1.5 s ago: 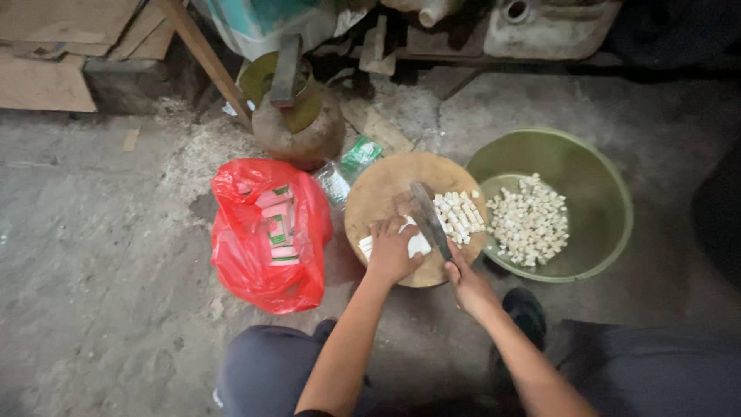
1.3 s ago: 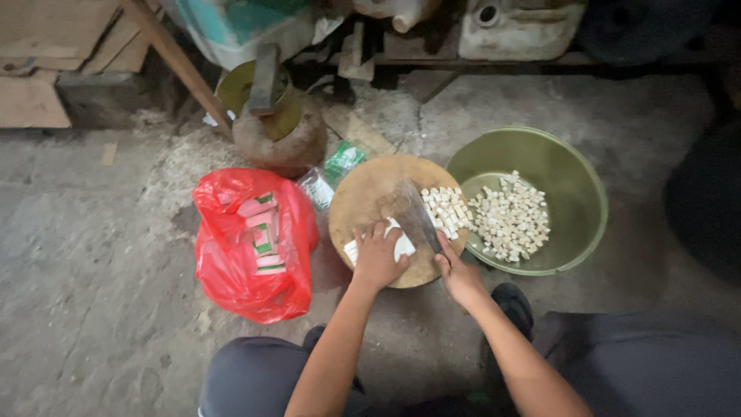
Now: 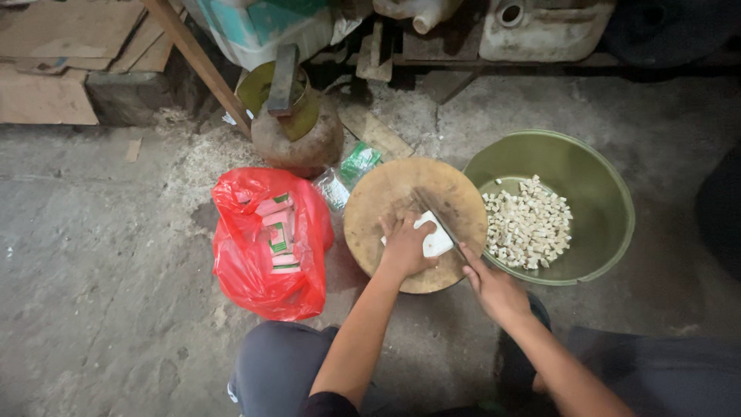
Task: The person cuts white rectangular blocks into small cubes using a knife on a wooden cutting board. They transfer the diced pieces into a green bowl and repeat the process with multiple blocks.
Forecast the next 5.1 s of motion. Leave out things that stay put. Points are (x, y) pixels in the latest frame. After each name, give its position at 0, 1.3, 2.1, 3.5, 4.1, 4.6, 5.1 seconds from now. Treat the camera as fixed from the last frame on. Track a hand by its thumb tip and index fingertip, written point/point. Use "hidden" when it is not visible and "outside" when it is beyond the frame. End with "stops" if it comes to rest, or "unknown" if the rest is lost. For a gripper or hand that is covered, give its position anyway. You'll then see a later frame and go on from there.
large knife with dark handle: (443, 227) (431, 232) (424, 228) (419, 236) (415, 244) (423, 231) (468, 213)
partly sliced white tempeh block: (421, 236) (413, 246) (414, 245) (411, 252) (404, 253) stops
batch of diced white cubes: hidden (444, 221) (444, 221) (444, 221) (444, 221) (447, 219) (485, 200)
left hand: (434, 263)/(435, 229) (435, 259)/(430, 233) (426, 259)/(420, 234) (421, 265)/(415, 239) (416, 265)/(407, 241) (419, 267)/(409, 246) (413, 271)/(408, 245)
right hand: (464, 272)/(463, 244) (448, 277)/(448, 249) (443, 268)/(440, 245) (436, 283)/(434, 256) (435, 298)/(432, 266) (438, 267)/(439, 242) (475, 243)/(480, 221)

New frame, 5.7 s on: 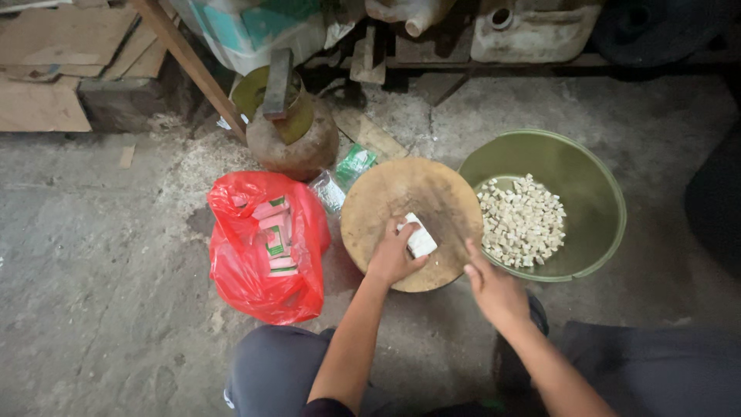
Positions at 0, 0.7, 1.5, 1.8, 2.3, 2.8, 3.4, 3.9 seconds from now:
large knife with dark handle: (462, 234) (420, 227) (421, 237) (423, 231) (423, 241) (414, 235) (546, 211) (592, 184)
batch of diced white cubes: hidden hidden (437, 225) (437, 225) (437, 225) (437, 225) (444, 231) (503, 203)
left hand: (425, 259)/(417, 228) (424, 259)/(418, 230) (423, 257)/(416, 234) (423, 256)/(411, 235) (422, 258)/(412, 236) (420, 258)/(412, 237) (467, 267)/(431, 202) (515, 234)/(492, 174)
right hand: (467, 266)/(470, 237) (438, 277)/(437, 247) (447, 293)/(445, 260) (444, 272)/(442, 243) (448, 292)/(446, 258) (431, 274)/(428, 242) (582, 256)/(578, 220) (617, 253)/(627, 217)

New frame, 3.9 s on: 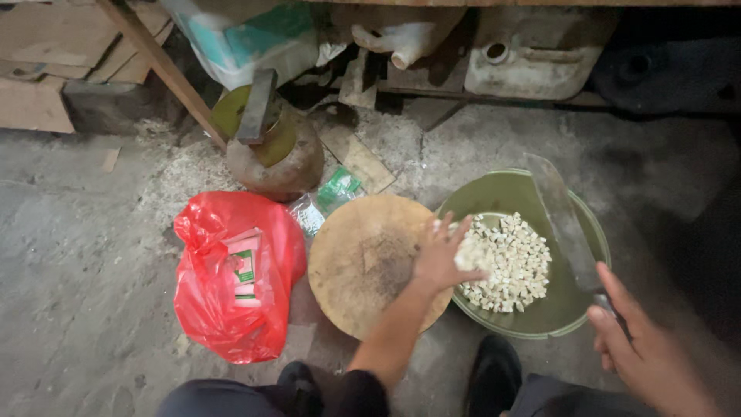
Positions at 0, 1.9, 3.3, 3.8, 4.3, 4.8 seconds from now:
large knife with dark handle: (571, 237) hidden (417, 240) (414, 234) (402, 241) (390, 272)
long white tempeh block: hidden hidden (354, 301) (372, 324) (380, 319) (368, 327)
green and clear plastic wrapper: hidden hidden (354, 301) (372, 324) (380, 319) (368, 327)
left hand: (490, 281)/(470, 214) (251, 263)/(248, 246) (339, 280)/(340, 256) (371, 308)/(372, 287) (380, 301)/(378, 285) (370, 298)/(376, 286)

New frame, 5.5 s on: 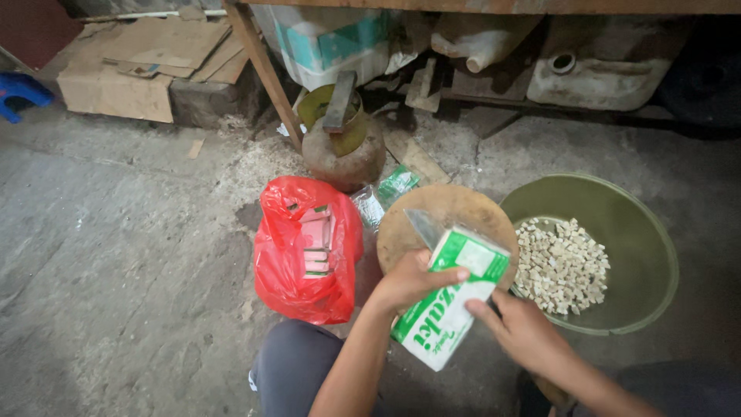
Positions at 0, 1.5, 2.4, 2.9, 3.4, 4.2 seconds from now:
large knife with dark handle: (452, 251) (445, 256) (426, 304) (486, 225) (490, 254) (490, 254)
long white tempeh block: (452, 297) (463, 235) (377, 231) (354, 225) (434, 247) (419, 259)
green and clear plastic wrapper: (452, 297) (464, 235) (378, 231) (357, 225) (440, 251) (492, 299)
left hand: (461, 272)/(461, 266) (420, 234)/(455, 226) (349, 217)/(386, 199) (320, 226)/(361, 197) (426, 245)/(429, 226) (385, 238)/(413, 229)
right hand: (473, 303)/(480, 306) (457, 290)/(454, 302) (450, 335)/(452, 349) (499, 266)/(501, 245) (467, 207)/(464, 210) (517, 310)/(515, 305)

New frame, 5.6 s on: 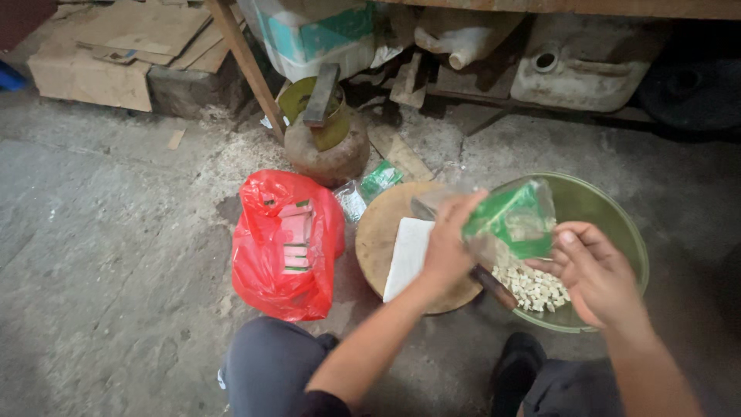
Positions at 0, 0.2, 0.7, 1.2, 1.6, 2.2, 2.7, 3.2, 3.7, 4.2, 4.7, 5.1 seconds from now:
large knife with dark handle: (472, 262) (472, 262) (457, 241) (472, 260) (451, 279) (447, 254) (439, 248) (455, 294) (503, 290) (486, 292) (436, 244) (427, 241)
long white tempeh block: (409, 261) (409, 261) (409, 261) (410, 259) (419, 260) (420, 241) stops
green and clear plastic wrapper: (507, 220) (422, 154) (366, 188) stops
left hand: (490, 244)/(483, 191) (436, 182)/(405, 139) (390, 259)/(389, 254) (410, 272)/(386, 249) (417, 268)/(403, 256) (424, 277)/(407, 208) (425, 279)/(411, 209) (424, 278)/(421, 213) (449, 270)/(442, 248) (462, 280)/(463, 276) (421, 262)/(397, 208) (421, 280)/(403, 208)
right hand: (563, 237)/(549, 234) (545, 249)/(537, 244) (482, 284)/(485, 261) (495, 309)/(494, 271) (462, 323)/(473, 302) (457, 287)/(470, 273) (449, 282)/(463, 283) (475, 344)/(488, 344) (518, 351)/(509, 355) (503, 347)/(490, 346) (448, 296)/(450, 269) (436, 285)/(438, 261)

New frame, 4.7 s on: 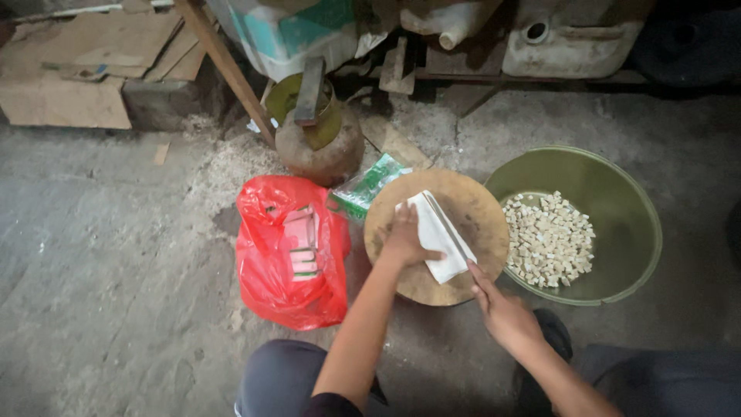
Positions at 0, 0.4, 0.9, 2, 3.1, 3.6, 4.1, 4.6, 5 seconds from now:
large knife with dark handle: (456, 240) (445, 239) (448, 244) (438, 240) (434, 246) (439, 252) (483, 272) (434, 252) (430, 244)
left hand: (438, 257)/(405, 205) (441, 277)/(413, 205) (441, 276)/(422, 208) (444, 280)/(411, 207) (440, 282)/(407, 212) (439, 278)/(415, 209) (440, 289)/(408, 217) (440, 287)/(405, 219) (438, 283)/(404, 219)
right hand: (474, 291)/(471, 263) (458, 281)/(457, 256) (464, 289)/(460, 261) (450, 278)/(447, 250) (450, 288)/(449, 261) (462, 302)/(457, 270) (510, 334)/(510, 297) (448, 292)/(445, 262) (440, 278)/(436, 249)

